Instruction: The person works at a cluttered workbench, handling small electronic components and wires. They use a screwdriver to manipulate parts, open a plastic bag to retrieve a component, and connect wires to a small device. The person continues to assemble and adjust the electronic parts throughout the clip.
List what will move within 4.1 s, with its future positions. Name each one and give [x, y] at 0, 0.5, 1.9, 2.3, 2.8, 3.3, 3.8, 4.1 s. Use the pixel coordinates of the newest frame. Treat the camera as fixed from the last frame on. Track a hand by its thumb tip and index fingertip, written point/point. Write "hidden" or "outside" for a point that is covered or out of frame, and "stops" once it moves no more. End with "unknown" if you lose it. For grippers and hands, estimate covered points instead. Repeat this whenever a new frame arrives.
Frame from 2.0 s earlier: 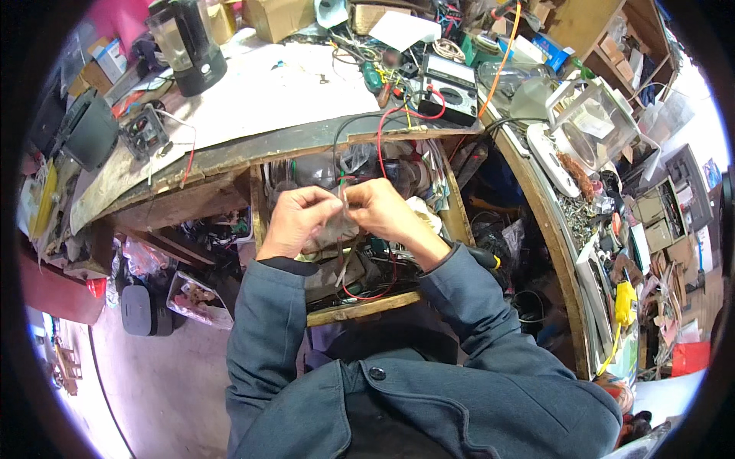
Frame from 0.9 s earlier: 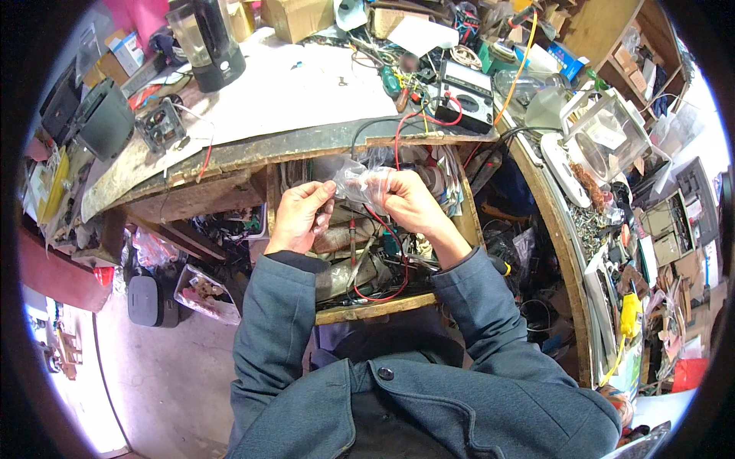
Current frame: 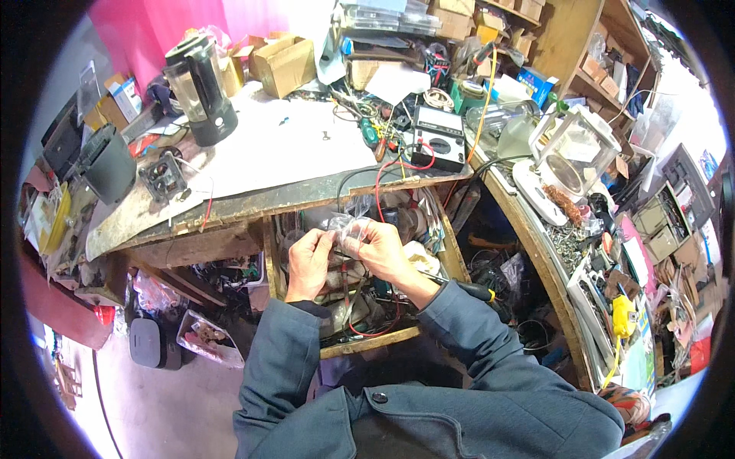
small clear plastic bag: [346, 232] [349, 227] [350, 231] [358, 220] [384, 216] [388, 221] [385, 219] [376, 209]
left hand: [332, 233]/[333, 244] [333, 236]/[335, 241] [334, 237]/[334, 241] [331, 233]/[332, 237] [356, 232]/[361, 236] [361, 235]/[367, 238] [360, 234]/[366, 237] [350, 227]/[355, 232]
right hand: [343, 240]/[344, 239] [348, 236]/[345, 236] [346, 240]/[345, 234] [382, 233]/[380, 225] [385, 18]/[384, 15] outside outside outside

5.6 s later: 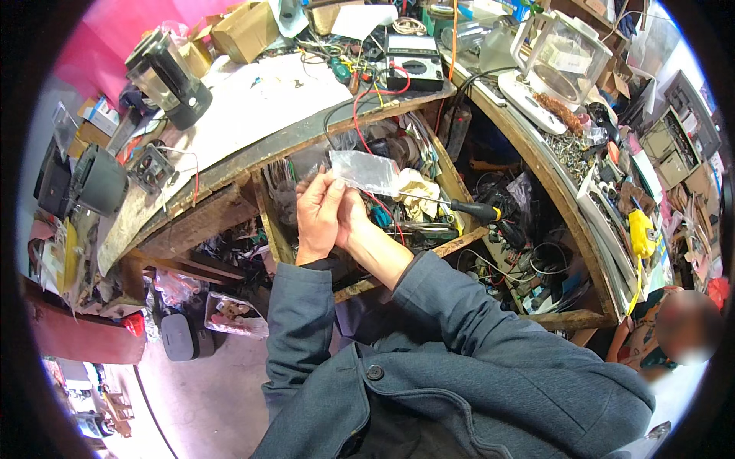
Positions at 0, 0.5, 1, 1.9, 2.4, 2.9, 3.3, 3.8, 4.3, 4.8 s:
small clear plastic bag: [365, 172] [300, 187] [306, 196] [312, 233] [311, 233] [329, 229] [337, 228] [334, 229] stops
handful of small dark electronic components: hidden [329, 210] [341, 210] [338, 230] [335, 231] [340, 199] [338, 201] [334, 204] hidden hidden
left hand: [337, 182]/[342, 182] [263, 204]/[271, 199] [282, 223]/[270, 217] [307, 235]/[297, 230] [316, 241]/[298, 236] [339, 241]/[325, 219] [346, 234]/[330, 215] [345, 234]/[326, 213] stops
right hand: [334, 174]/[316, 176] [336, 173]/[325, 191] [331, 186]/[326, 191] [321, 219]/[324, 221] [319, 216]/[324, 220] [339, 160]/[330, 178] [338, 165]/[331, 185] [332, 173]/[327, 186] [330, 176]/[324, 192] [325, 180]/[316, 196]

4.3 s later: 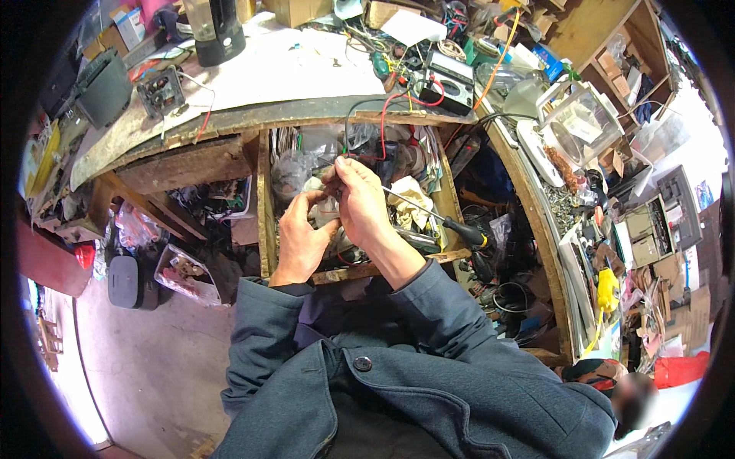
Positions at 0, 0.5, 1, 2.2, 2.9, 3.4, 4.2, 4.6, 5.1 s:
small clear plastic bag: [325, 210] [324, 209] [325, 204] [337, 204] [364, 223] [404, 264] [617, 219] [604, 226] [595, 233]
left hand: [336, 220]/[322, 194] [334, 218]/[320, 190] [329, 216]/[318, 187] [344, 227]/[315, 170] [346, 211]/[348, 203] [387, 251]/[397, 237] [344, 255]/[337, 254] stops
right hand: [342, 159]/[332, 172] [339, 160]/[324, 173] [341, 167]/[340, 169] [354, 192]/[333, 178] [377, 221]/[382, 211] [422, 257]/[423, 249] [636, 221]/[633, 215] [619, 230]/[623, 226] [599, 238]/[602, 239]

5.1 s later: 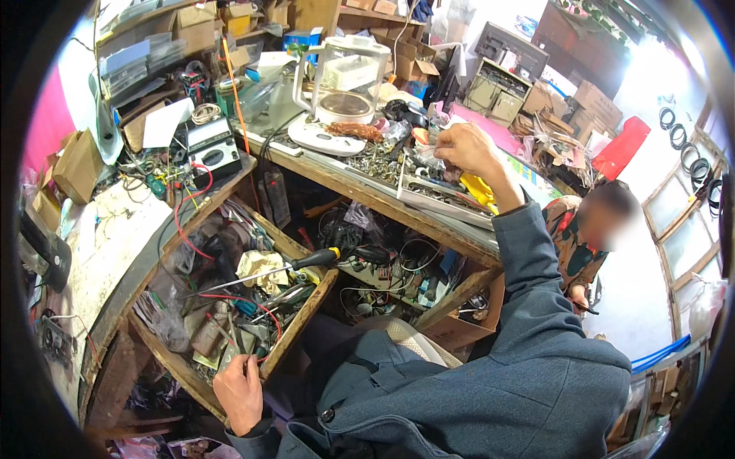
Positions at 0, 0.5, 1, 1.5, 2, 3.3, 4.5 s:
small clear plastic bag: [431, 151] [430, 152] [450, 100] [421, 112] hidden hidden hidden
left hand: [251, 358]/[248, 362] [253, 359]/[250, 364] [252, 359]/[248, 362] [253, 360]/[250, 362] [261, 362]/[255, 365] [227, 308]/[224, 316] [231, 315]/[226, 319]
right hand: [437, 153]/[442, 150] [437, 158]/[437, 149] [451, 99]/[455, 95] [428, 106]/[435, 105] [402, 94]/[409, 88] [203, 294]/[201, 289] [206, 302]/[206, 297]

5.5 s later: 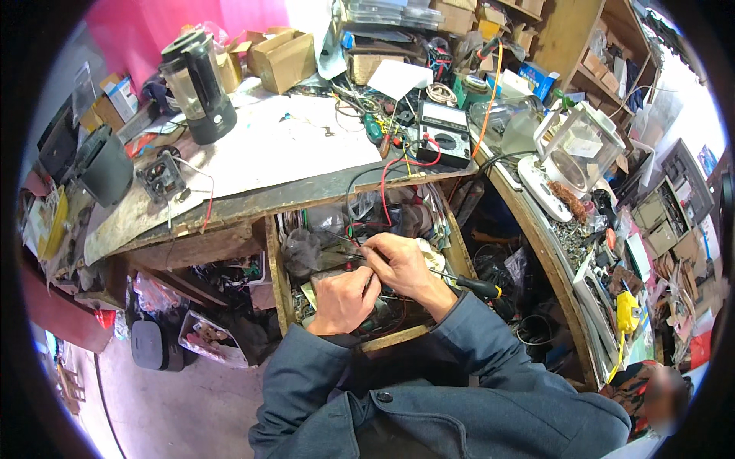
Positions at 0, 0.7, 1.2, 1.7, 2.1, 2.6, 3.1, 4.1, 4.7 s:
small black electronic component: hidden hidden [338, 236] [338, 250] [339, 246] [338, 248] [338, 252] [335, 249] [341, 245]
small slim metal hand tool: hidden [388, 139] [356, 232] [355, 250] [359, 251] [360, 256] [355, 260] [355, 258] [354, 250]
left hand: [376, 279]/[368, 280] [367, 264]/[361, 265] [331, 246]/[331, 241] [335, 257]/[333, 246] [331, 254]/[336, 245] [328, 249]/[334, 248] [330, 254]/[334, 250] [328, 252]/[331, 251] [332, 247]/[334, 250]
right hand: [368, 252]/[368, 247] [398, 135]/[404, 132] [345, 243]/[346, 223] [349, 256]/[345, 235] [349, 254]/[349, 237] [349, 255]/[351, 239] [347, 262]/[350, 246] [346, 260]/[349, 244] [348, 257]/[350, 240]

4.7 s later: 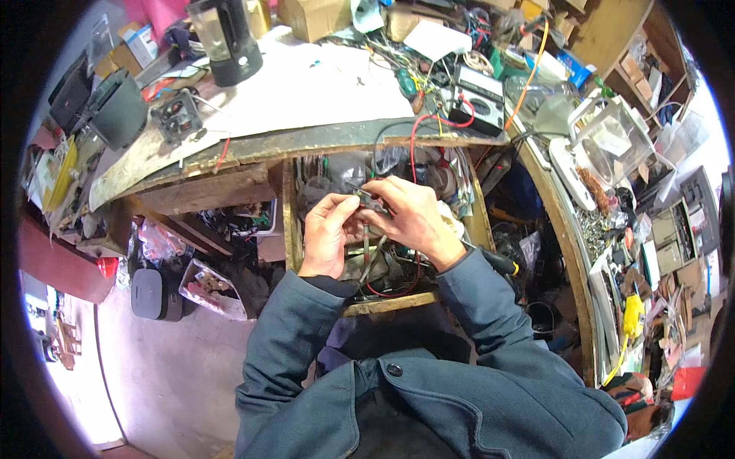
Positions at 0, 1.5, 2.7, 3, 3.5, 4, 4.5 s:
small black electronic component: [361, 197] [343, 188] [325, 181] [323, 183] [345, 196] [357, 201] [351, 205]
pair of multimeter test probes with red and black leads: [370, 249] [370, 249] [368, 227] [391, 177] [408, 177] stops
left hand: [351, 197]/[353, 201] [345, 193]/[343, 183] [319, 189]/[321, 175] [317, 190]/[322, 174] [338, 200]/[344, 184] [347, 204]/[354, 187] [342, 205]/[347, 190]
right hand: [367, 210]/[372, 192] [447, 81]/[444, 62] [386, 251]/[380, 242] [410, 170]/[400, 160] [408, 165]/[396, 166] [408, 161]/[402, 166] [399, 164]/[392, 170]

